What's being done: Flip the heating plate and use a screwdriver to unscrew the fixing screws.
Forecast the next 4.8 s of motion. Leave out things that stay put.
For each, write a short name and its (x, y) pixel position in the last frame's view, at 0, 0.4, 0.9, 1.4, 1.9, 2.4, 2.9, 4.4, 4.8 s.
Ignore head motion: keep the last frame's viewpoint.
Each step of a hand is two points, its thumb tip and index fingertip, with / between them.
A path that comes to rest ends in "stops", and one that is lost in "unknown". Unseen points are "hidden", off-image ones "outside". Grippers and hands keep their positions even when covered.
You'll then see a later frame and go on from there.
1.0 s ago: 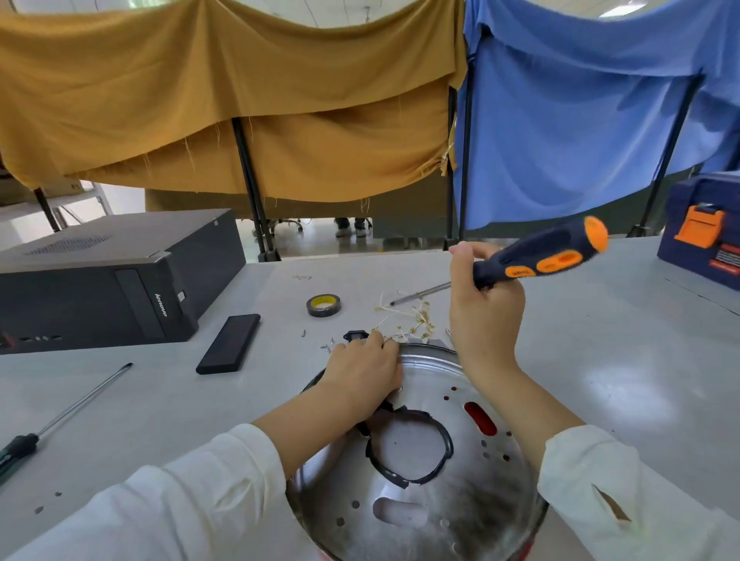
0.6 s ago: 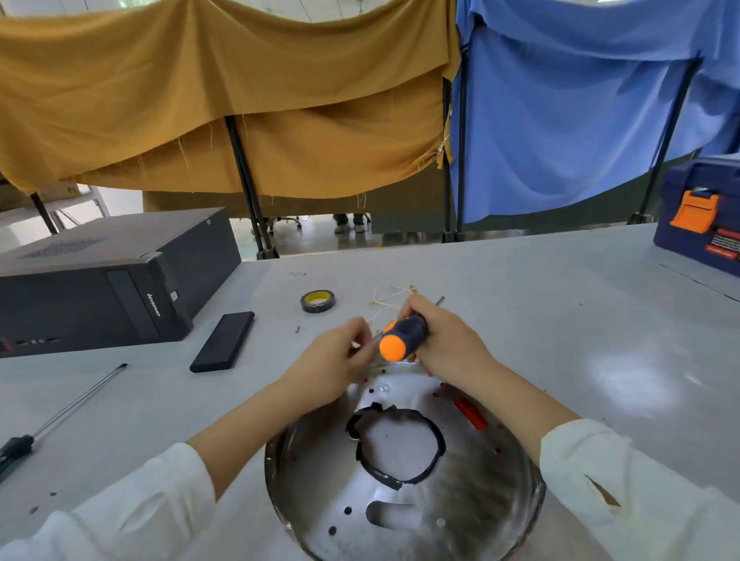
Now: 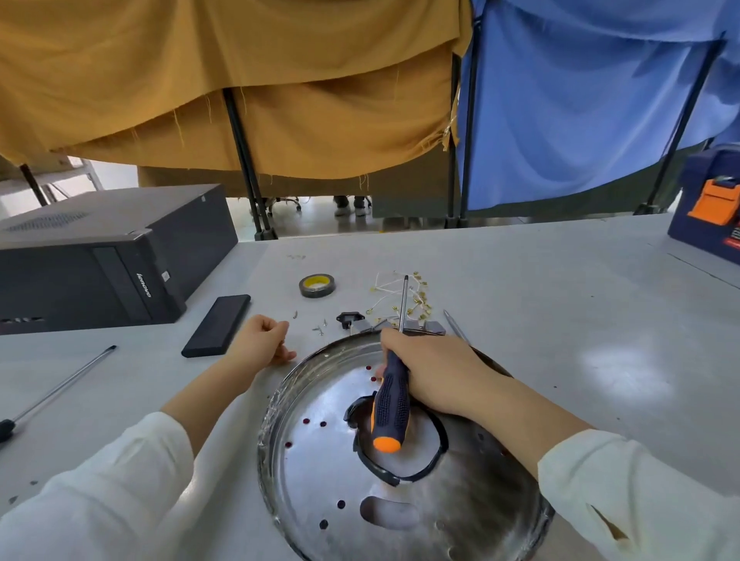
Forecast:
navy and orange screwdriver: (394, 376) (394, 375) (394, 375) (396, 349) (441, 343) (527, 340) (519, 358) (521, 351) (521, 351)
round metal heating plate: (402, 453) (403, 453) (401, 452) (400, 453) (401, 456) (396, 449) (398, 452) (467, 413) (481, 414)
left hand: (286, 324)/(281, 334) (308, 323)/(308, 327) (319, 330)/(316, 331) (357, 275)/(367, 292) (405, 277)/(418, 285) (347, 353)/(351, 330) (336, 352)/(352, 331) (383, 320)/(380, 324) (346, 353)/(331, 392)
right hand: (393, 375)/(391, 360) (390, 374)/(393, 359) (378, 369)/(395, 357) (379, 338)/(384, 329) (409, 317)/(392, 297) (522, 338)/(515, 335) (502, 338)/(505, 339) (551, 358)/(544, 367) (567, 375)/(556, 384)

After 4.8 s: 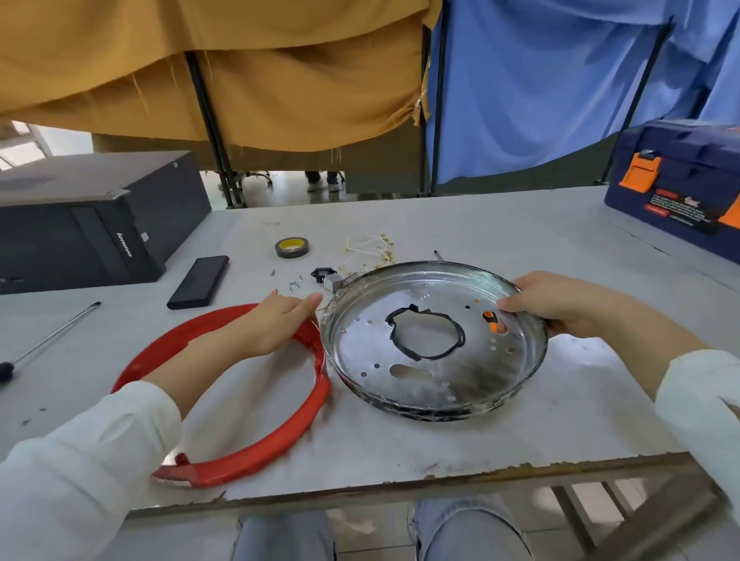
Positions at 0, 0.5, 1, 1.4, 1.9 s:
round metal heating plate: (432, 339) (412, 362) (405, 369) (405, 362) (404, 356)
red plastic ring: (222, 391) (222, 391) (195, 379) (206, 364) (212, 356)
left hand: (320, 292)/(308, 331) (325, 304)/(318, 324) (322, 316)/(323, 318) (324, 305)/(328, 311) (325, 316)/(306, 283)
right hand: (500, 305)/(492, 314) (476, 314)/(476, 322) (479, 312)/(485, 318) (485, 307)/(483, 302) (414, 330)/(415, 309)

